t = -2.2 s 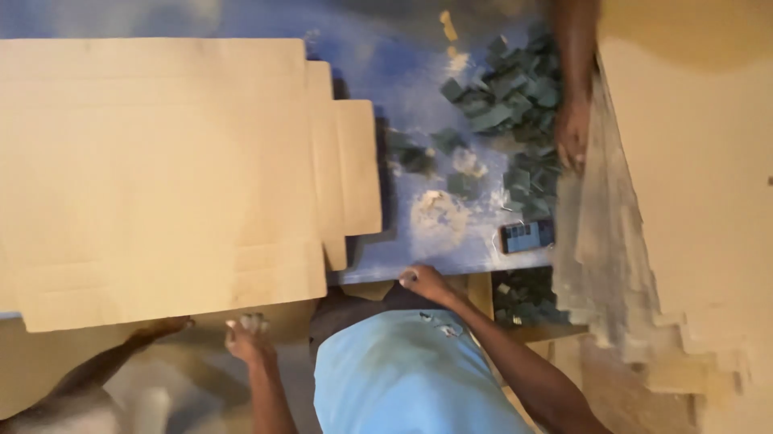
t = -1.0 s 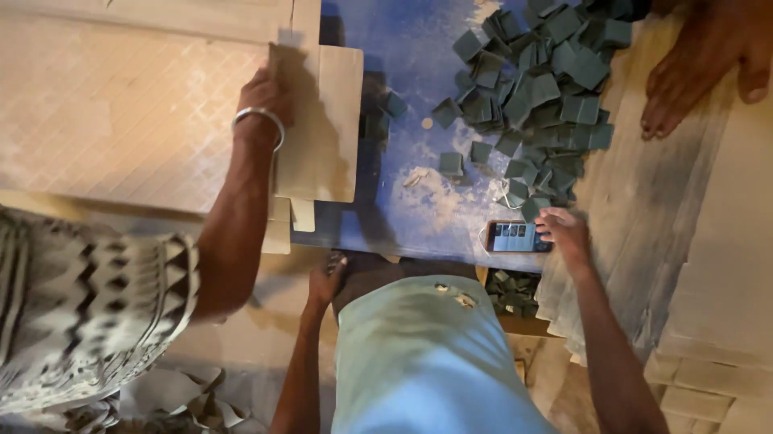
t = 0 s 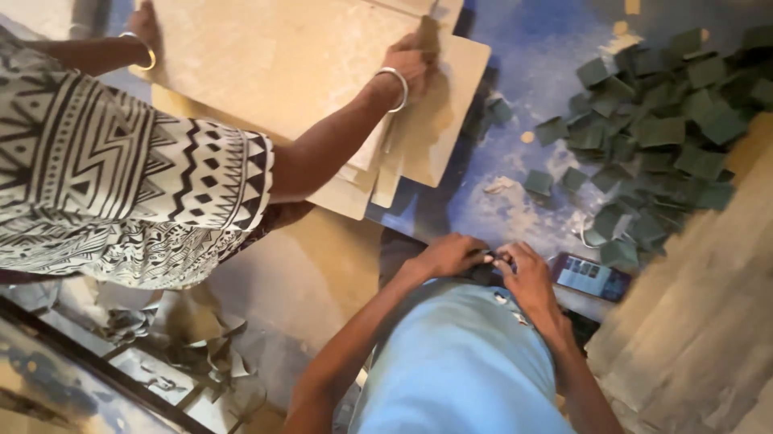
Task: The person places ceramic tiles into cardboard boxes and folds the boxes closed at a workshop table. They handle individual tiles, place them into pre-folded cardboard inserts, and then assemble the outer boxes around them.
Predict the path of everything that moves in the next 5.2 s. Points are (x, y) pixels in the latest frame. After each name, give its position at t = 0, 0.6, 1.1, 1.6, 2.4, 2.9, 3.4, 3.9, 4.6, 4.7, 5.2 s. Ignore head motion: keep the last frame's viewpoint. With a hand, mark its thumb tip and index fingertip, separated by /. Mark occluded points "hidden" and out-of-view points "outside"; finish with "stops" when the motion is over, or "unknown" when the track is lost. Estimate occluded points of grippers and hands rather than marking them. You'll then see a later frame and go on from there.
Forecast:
die-cut cardboard box blank: (296, 66) (296, 66) (296, 66) (296, 66) (296, 66) (296, 66) (296, 66) (296, 66) (293, 46) (288, 42) (284, 53)
dark green plastic corner protector: (483, 258) (407, 250) (193, 127) (130, 78) (152, 73) (147, 78) (158, 85) (164, 87) (161, 84) (161, 84) hidden
dark green plastic corner protector: (505, 259) (467, 241) (396, 173) (390, 168) (384, 176) (398, 186) (402, 178) (406, 180) (408, 167) (408, 167) hidden
left hand: (488, 259)/(484, 255) (405, 261)/(414, 248) (188, 127)/(196, 133) (121, 75)/(124, 86) (152, 67)/(157, 85) (141, 57)/(157, 88) (158, 70)/(168, 99) (151, 62)/(170, 96) (157, 81)/(166, 87) (147, 80)/(155, 82) (165, 88)/(165, 78)
right hand: (498, 263)/(499, 252) (470, 250)/(473, 238) (395, 172)/(400, 169) (384, 165)/(389, 176) (375, 165)/(389, 180) (388, 170)/(403, 183) (389, 164)/(406, 177) (406, 167)/(407, 176) (410, 157)/(412, 167) (407, 159)/(412, 165) (394, 176)/(408, 187)

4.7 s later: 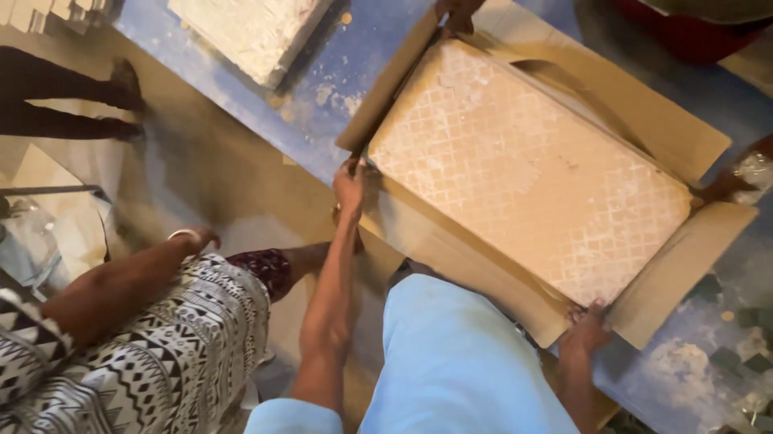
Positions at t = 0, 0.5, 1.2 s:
left hand: (359, 159)/(358, 157) (369, 168)/(367, 154) (376, 159)/(365, 170)
right hand: (599, 302)/(593, 303) (588, 319)/(596, 330) (593, 303)/(577, 309)

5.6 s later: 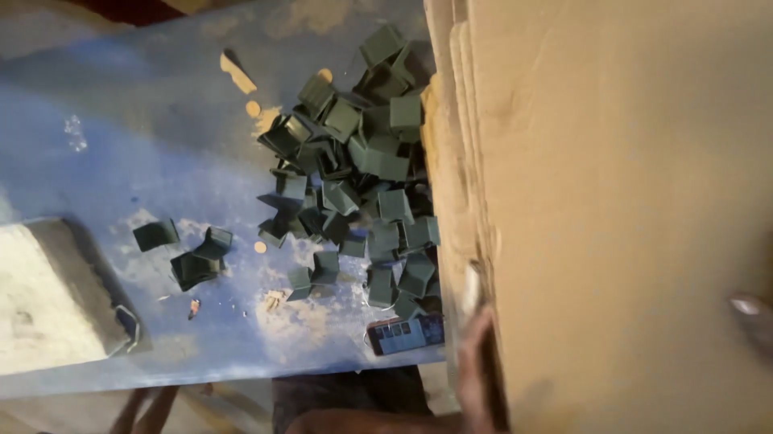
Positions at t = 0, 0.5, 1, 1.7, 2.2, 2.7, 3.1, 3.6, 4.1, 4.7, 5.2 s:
cardboard box blank with three dots: (628, 205) (671, 355) outside outside outside outside outside outside outside outside outside
dark green plastic corner protector: hidden hidden hidden hidden hidden hidden hidden (285, 294) (285, 294) (228, 367) (196, 405)

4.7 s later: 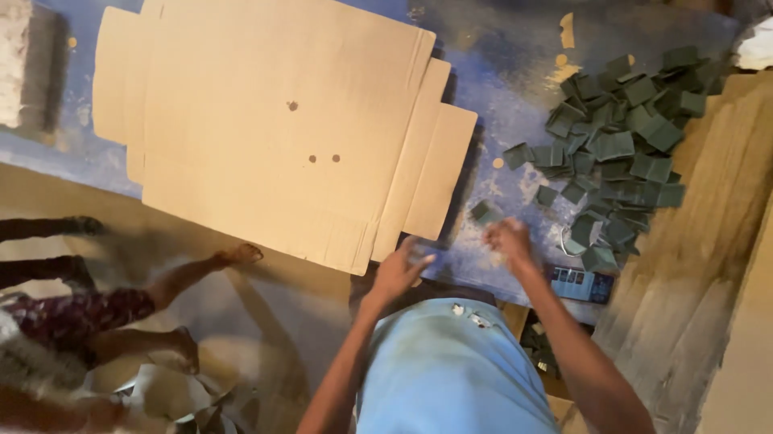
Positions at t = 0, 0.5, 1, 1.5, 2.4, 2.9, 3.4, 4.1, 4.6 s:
dark green plastic corner protector: (417, 253) (354, 280) (375, 265) (382, 269) (399, 280) (380, 285) (270, 265) (138, 150) (134, 151)
dark green plastic corner protector: hidden hidden (453, 181) (445, 183) (463, 233) (431, 263) (411, 262) (399, 221) (403, 219)
left hand: (429, 258)/(417, 239) (359, 280)/(359, 276) (368, 261)/(370, 258) (364, 264)/(367, 260) (388, 290)/(389, 270) (374, 286)/(380, 274) (253, 267)/(258, 259) (134, 152)/(133, 149) (123, 146)/(138, 161)
right hand: (490, 225)/(488, 227) (555, 207)/(537, 220) (455, 188)/(455, 187) (447, 191)/(448, 186) (467, 238)/(471, 233) (431, 262)/(438, 257) (412, 254)/(417, 252) (396, 221)/(399, 220) (402, 221)/(409, 218)

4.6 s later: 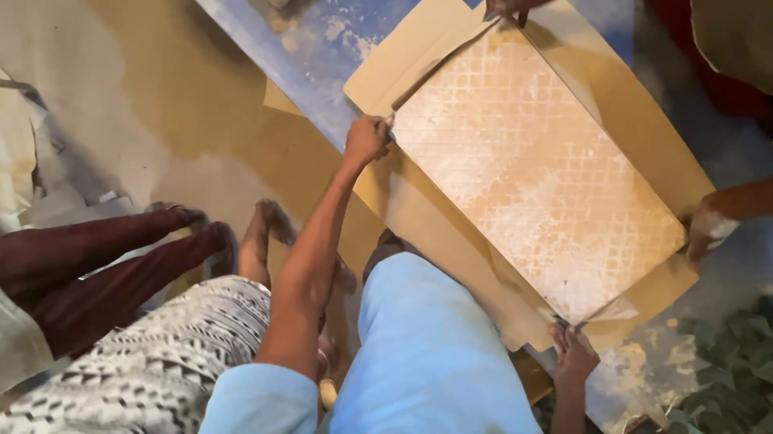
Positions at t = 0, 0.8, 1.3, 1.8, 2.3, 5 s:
cardboard box blank with three dots: (531, 169) (531, 169) (531, 169) (538, 188) (533, 175) outside
left hand: (392, 120)/(389, 138) (379, 124)/(379, 140) (382, 124)/(359, 116) (394, 143)/(400, 109) (397, 131)/(380, 133) (595, 412)/(604, 394)
right hand: (570, 329)/(569, 324) (561, 323)/(555, 322) (566, 332)/(569, 333) (554, 321)/(593, 315) (567, 311)/(559, 309) outside

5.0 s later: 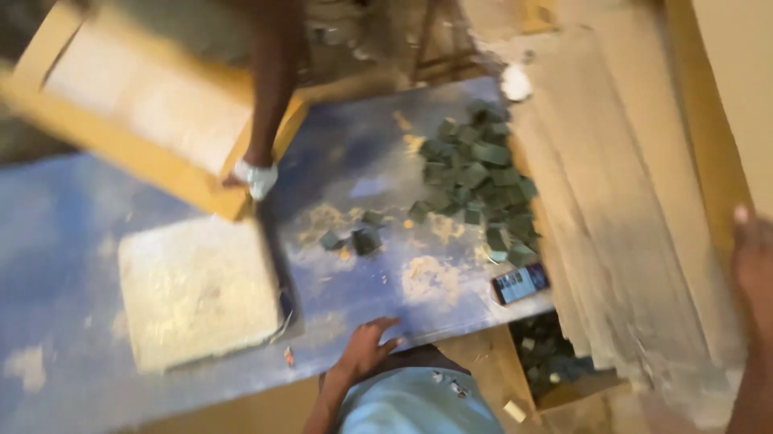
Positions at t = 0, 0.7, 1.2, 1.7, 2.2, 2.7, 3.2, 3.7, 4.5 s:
die-cut cardboard box blank: (739, 108) (233, 287) (199, 295) (166, 305) (177, 292) (189, 287) stops
dark green plastic corner protector: hidden hidden hidden hidden hidden (466, 229) (428, 322) (366, 411) outside
dark green plastic corner protector: hidden hidden hidden hidden hidden hidden hidden (491, 201) (414, 353)
left hand: (400, 342)/(399, 320) (249, 381)/(252, 367) (234, 393)/(237, 386) (210, 409)/(215, 411) (296, 403)/(293, 397) (384, 365)/(372, 357) (426, 315)/(425, 315) (362, 406)/(362, 406) outside
right hand: (739, 229)/(741, 234) (268, 427)/(258, 405) (363, 401)/(364, 386) (459, 380)/(454, 380) (472, 293)/(473, 282) (465, 226)/(465, 224) (458, 273)/(444, 262) (485, 206)/(487, 203) (420, 348)/(410, 341)

